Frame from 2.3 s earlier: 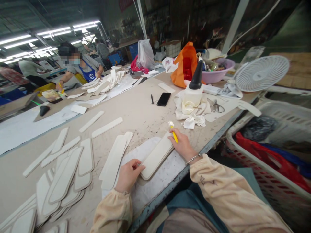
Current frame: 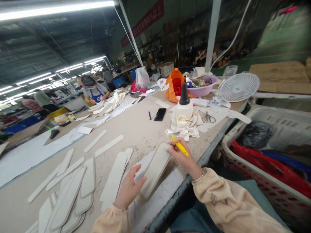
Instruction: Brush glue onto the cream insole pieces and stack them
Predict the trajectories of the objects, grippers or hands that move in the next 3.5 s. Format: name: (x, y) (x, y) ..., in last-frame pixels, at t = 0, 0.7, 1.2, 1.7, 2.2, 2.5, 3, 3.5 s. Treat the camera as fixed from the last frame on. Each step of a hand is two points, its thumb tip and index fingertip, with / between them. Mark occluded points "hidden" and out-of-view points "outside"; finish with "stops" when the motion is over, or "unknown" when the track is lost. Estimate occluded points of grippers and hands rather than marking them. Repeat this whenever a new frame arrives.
layered cream insole: (155, 170) (170, 185) (172, 189) (171, 191) stops
left hand: (144, 176)/(141, 166) (161, 190)/(174, 196) (174, 216)/(179, 212) (174, 217)/(179, 217) (166, 210)/(178, 213) (170, 196)/(174, 189) (173, 209)/(175, 194) (175, 228)/(177, 206)
right hand: (169, 150)/(175, 144) (173, 150)/(180, 145) (172, 153)/(179, 148) (171, 154)/(178, 149) stops

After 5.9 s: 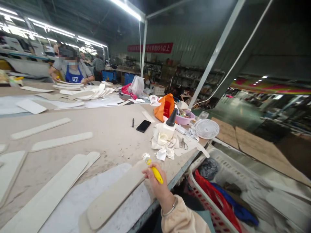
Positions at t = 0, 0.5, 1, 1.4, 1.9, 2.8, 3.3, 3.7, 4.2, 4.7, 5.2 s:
yellow glue brush: (155, 171) (158, 172) (152, 175) (124, 190) (135, 178) (119, 217) (149, 174) (118, 200) (127, 188) (139, 181) (125, 197)
right hand: (148, 170)/(148, 171) (152, 171)/(151, 170) (153, 170)/(147, 172) (123, 185)/(122, 193) (133, 174)/(133, 183) (112, 220)/(109, 219) (144, 172)/(144, 176) (118, 195)/(117, 201) (125, 184)/(125, 190) (134, 183)/(134, 179) (124, 190)/(125, 202)

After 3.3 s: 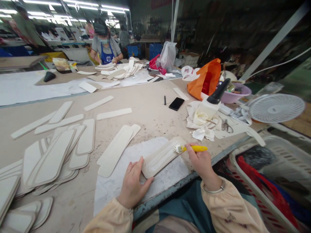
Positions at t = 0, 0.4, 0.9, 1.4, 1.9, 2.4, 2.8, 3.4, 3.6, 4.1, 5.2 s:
yellow glue brush: (191, 149) (164, 163) (170, 156) (180, 153) (170, 162) (185, 152) (190, 151) (176, 171) (188, 158) (183, 158) (192, 153)
right hand: (187, 147)/(185, 149) (164, 159)/(163, 163) (169, 152)/(167, 157) (176, 154)/(175, 150) (169, 157)/(169, 165) (182, 149)/(181, 156) (186, 152)/(183, 148) (173, 170)/(169, 168) (182, 158)/(179, 154) (178, 159)/(176, 155) (186, 154)/(183, 151)

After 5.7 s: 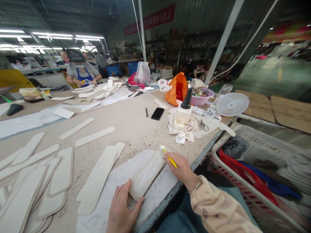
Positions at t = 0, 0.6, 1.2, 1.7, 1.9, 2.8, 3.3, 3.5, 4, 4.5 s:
yellow glue brush: (169, 157) (180, 156) (183, 156) (179, 151) (181, 154) (172, 156) (170, 157) (171, 156) (174, 153) (173, 152)
cream insole piece: (98, 179) (98, 179) (100, 171) (144, 173) (160, 172) (151, 167) (150, 169) stops
left hand: (140, 197)/(130, 181) (119, 197)/(115, 183) (91, 197)/(94, 195) (128, 190)/(130, 190) (143, 185)/(145, 189) (129, 198)/(125, 187) (127, 204)/(134, 191) (127, 204)/(135, 191) (128, 203)/(136, 192) (129, 202)/(136, 192)
right hand: (166, 161)/(162, 157) (176, 155)/(173, 152) (180, 155)/(176, 151) (176, 154)/(174, 151) (173, 155)/(177, 151) (163, 156)/(169, 154) (162, 158)/(168, 155) (163, 156)/(169, 154) (168, 152)/(170, 151) (168, 152)/(170, 150)

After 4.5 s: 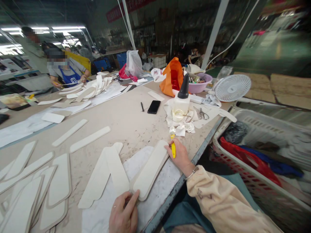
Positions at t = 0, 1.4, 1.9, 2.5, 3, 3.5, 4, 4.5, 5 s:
yellow glue brush: (173, 147) (190, 144) (203, 146) (198, 145) (193, 142) (193, 144) stops
beige insole backing piece: (152, 172) (166, 166) (196, 184) (190, 177) (188, 180) (188, 181) (188, 181) (186, 184) (187, 186)
cream insole piece: (151, 169) (167, 165) (198, 183) (192, 176) (191, 179) (191, 180) (190, 181) (189, 183) (190, 186)
left hand: (132, 203)/(139, 192) (162, 159)/(159, 158) unknown
right hand: (168, 147)/(170, 145) (181, 147)/(187, 143) (192, 149)/(197, 145) (187, 145)/(194, 144) (185, 144)/(191, 142) (185, 143)/(190, 143) (183, 145)/(189, 143) (182, 147)/(188, 143) (183, 148)/(189, 144)

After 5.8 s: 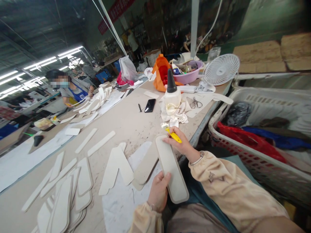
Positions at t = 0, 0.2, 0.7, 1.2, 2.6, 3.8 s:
yellow glue brush: (174, 135) (172, 136) (168, 138) (166, 140) (164, 141) (175, 104)
beige insole backing piece: (172, 170) (171, 171) (170, 174) (170, 174) (69, 208) hidden
cream insole piece: (172, 168) (171, 169) (170, 173) (169, 173) (69, 207) hidden
left hand: (170, 173)/(174, 168) (169, 171)/(173, 166) (172, 179)/(173, 173) (176, 183)/(174, 174) (63, 203)/(72, 198) (131, 178)/(127, 173)
right hand: (165, 140)/(172, 136) (164, 141)/(170, 137) (161, 144)/(167, 139) (159, 146)/(165, 141) (159, 143)/(163, 141) (171, 103)/(172, 105)

